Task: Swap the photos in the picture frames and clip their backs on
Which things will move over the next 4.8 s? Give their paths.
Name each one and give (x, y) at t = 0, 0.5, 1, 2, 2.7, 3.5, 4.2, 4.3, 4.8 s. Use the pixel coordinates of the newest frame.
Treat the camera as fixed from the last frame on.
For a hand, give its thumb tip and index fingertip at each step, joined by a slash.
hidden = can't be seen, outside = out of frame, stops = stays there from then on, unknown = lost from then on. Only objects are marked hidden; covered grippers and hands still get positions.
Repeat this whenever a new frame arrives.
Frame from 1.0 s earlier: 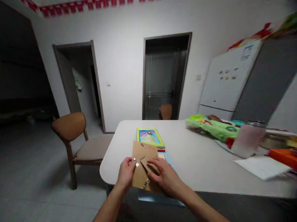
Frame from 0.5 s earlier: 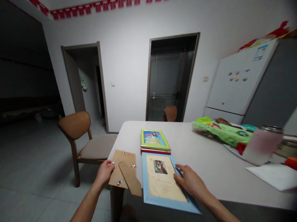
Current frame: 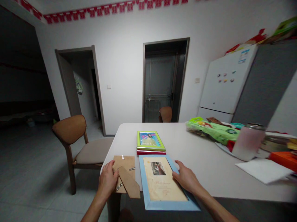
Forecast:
brown backing board with stand: (124, 175) (120, 174) (120, 174) (120, 174) (120, 174) (120, 174) (122, 172) (125, 173) (163, 179)
pink photo with cream printed back: (163, 178) (159, 169) (140, 175) (140, 162) (169, 179) (164, 178) (165, 179) (165, 179) hidden
left hand: (116, 170)/(116, 162) (172, 189)/(174, 171) (128, 182)/(127, 173) (136, 178)/(140, 167) (158, 197)/(155, 180) (172, 220)/(166, 191) (112, 191)/(113, 175) (118, 191)/(119, 175) (162, 200)/(161, 185)
right hand: (176, 171)/(175, 160) (170, 164)/(172, 152) (179, 171)/(178, 165) (157, 172)/(153, 168) (177, 169)/(170, 165) (164, 171)/(164, 167) (128, 190)/(125, 175) (137, 188)/(131, 172) (182, 195)/(173, 185)

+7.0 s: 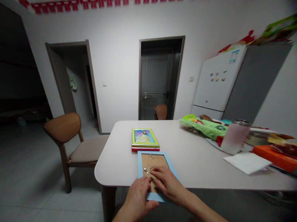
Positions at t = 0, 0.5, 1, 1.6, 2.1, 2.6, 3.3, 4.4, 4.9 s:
light blue picture frame: (158, 175) (157, 176) (155, 176) (156, 177) (167, 163) (192, 152) (194, 156) (193, 160) (193, 160)
brown backing board with stand: (157, 173) (156, 174) (155, 176) (155, 176) (167, 162) hidden hidden hidden hidden
pink photo with cream printed back: hidden hidden hidden hidden hidden (193, 151) (192, 155) (193, 159) (193, 159)
lime green picture frame: (145, 137) (145, 137) (145, 137) (145, 137) (145, 137) (145, 137) (145, 137) (159, 172) (154, 176)
brown backing board with stand: hidden hidden hidden hidden hidden hidden hidden (159, 170) (154, 174)
left hand: (157, 208)/(153, 186) (156, 209)/(152, 191) (156, 211)/(152, 184) (157, 213)/(154, 187) (168, 190)/(168, 181) (181, 160)/(170, 147) (174, 168)/(169, 158) (161, 200)/(167, 180) (162, 200)/(165, 191)
right hand: (155, 178)/(149, 175) (147, 178)/(147, 178) (150, 156)/(150, 158) (150, 154)/(151, 156) unknown

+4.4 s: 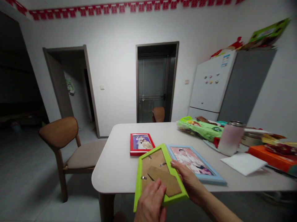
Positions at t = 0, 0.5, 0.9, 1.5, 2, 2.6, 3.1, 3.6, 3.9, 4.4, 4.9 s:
lime green picture frame: (157, 177) (154, 181) (153, 182) (152, 180) (151, 182) (151, 181) (151, 181) (152, 181) (152, 181) stops
brown backing board with stand: (158, 175) (153, 179) (153, 180) (151, 179) (150, 180) (150, 179) (150, 179) (150, 179) (150, 179) (127, 172) (120, 177)
left hand: (160, 207)/(166, 186) (162, 206)/(165, 197) (155, 218)/(151, 193) (150, 216)/(147, 196) (149, 215)/(146, 191) (149, 214)/(147, 194) (150, 215)/(148, 189) (152, 215)/(148, 193) (148, 203)/(146, 189) (119, 170)/(117, 166) (110, 179)/(110, 170)
right hand: (170, 162)/(161, 157) (167, 178)/(163, 173) (164, 176)/(160, 171) (158, 195)/(152, 194) (149, 189)/(147, 191) (139, 170)/(140, 170) (145, 161)/(143, 161) (150, 178)/(149, 171) (155, 181)/(151, 174) (150, 170)/(148, 163) (167, 174)/(166, 163)

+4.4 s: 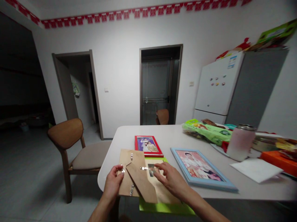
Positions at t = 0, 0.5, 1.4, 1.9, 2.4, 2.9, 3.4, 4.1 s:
brown backing board with stand: (134, 174) (127, 179) (122, 178) stops
blue photo of girl in gown, cream back: (161, 181) (161, 181) (141, 173) (141, 181) (142, 181) (143, 177) (152, 171) (163, 181)
left hand: (125, 172)/(123, 168) (116, 180)/(116, 172) (137, 180)/(134, 165) (128, 191)/(129, 183) (127, 191)/(128, 182) (143, 204)/(144, 180) (147, 173)/(147, 166) (156, 207)/(152, 187)
right hand: (157, 173)/(154, 166) (174, 178)/(172, 167) (176, 173)/(175, 162) (175, 178)/(173, 171) (171, 178)/(168, 169) (149, 172)/(145, 170) (159, 166)/(155, 163) (167, 168)/(162, 166)

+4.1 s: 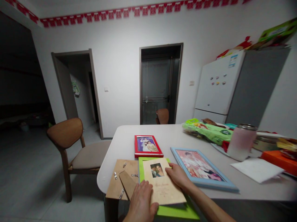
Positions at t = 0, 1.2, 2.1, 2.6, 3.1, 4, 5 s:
lime green picture frame: (164, 186) (164, 186) (164, 186) (158, 182) (160, 182) (157, 181) (157, 182)
brown backing board with stand: (123, 179) (124, 176) (160, 183) (158, 181) (159, 181) (157, 179) (156, 180)
left hand: (155, 207)/(152, 187) (117, 196)/(119, 179) (163, 209)/(162, 194) (156, 198)/(159, 193) (164, 219)/(157, 201) (158, 216)/(154, 199) (159, 215)/(151, 201)
right hand: (167, 168)/(162, 166) (130, 192)/(126, 176) (178, 195)/(167, 185) (170, 194)/(163, 186) (171, 177)/(168, 179) (164, 201)/(157, 198) (152, 179)/(148, 180)

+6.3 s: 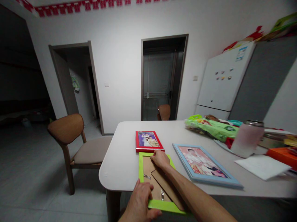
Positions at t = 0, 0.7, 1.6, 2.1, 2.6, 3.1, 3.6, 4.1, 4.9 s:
lime green picture frame: (161, 181) (177, 157) (202, 159) stops
red picture frame with purple photo: (149, 140) (149, 140) (149, 140) (149, 140) (154, 152) (166, 177) (161, 182) stops
left hand: (159, 218)/(155, 200) (185, 177)/(182, 170) (196, 171)/(188, 160) (155, 156)/(151, 155) (150, 156)/(147, 151) (180, 210)/(183, 195) (176, 209)/(180, 205) (164, 218)/(159, 195) (164, 218)/(158, 193)
right hand: (152, 156)/(154, 158) (178, 171)/(169, 171) (218, 157)/(215, 151) (154, 151)/(151, 145) (156, 161)/(153, 152) (180, 171)/(171, 163) (178, 180)/(172, 175) (170, 172)/(167, 172) (152, 160)/(151, 158)

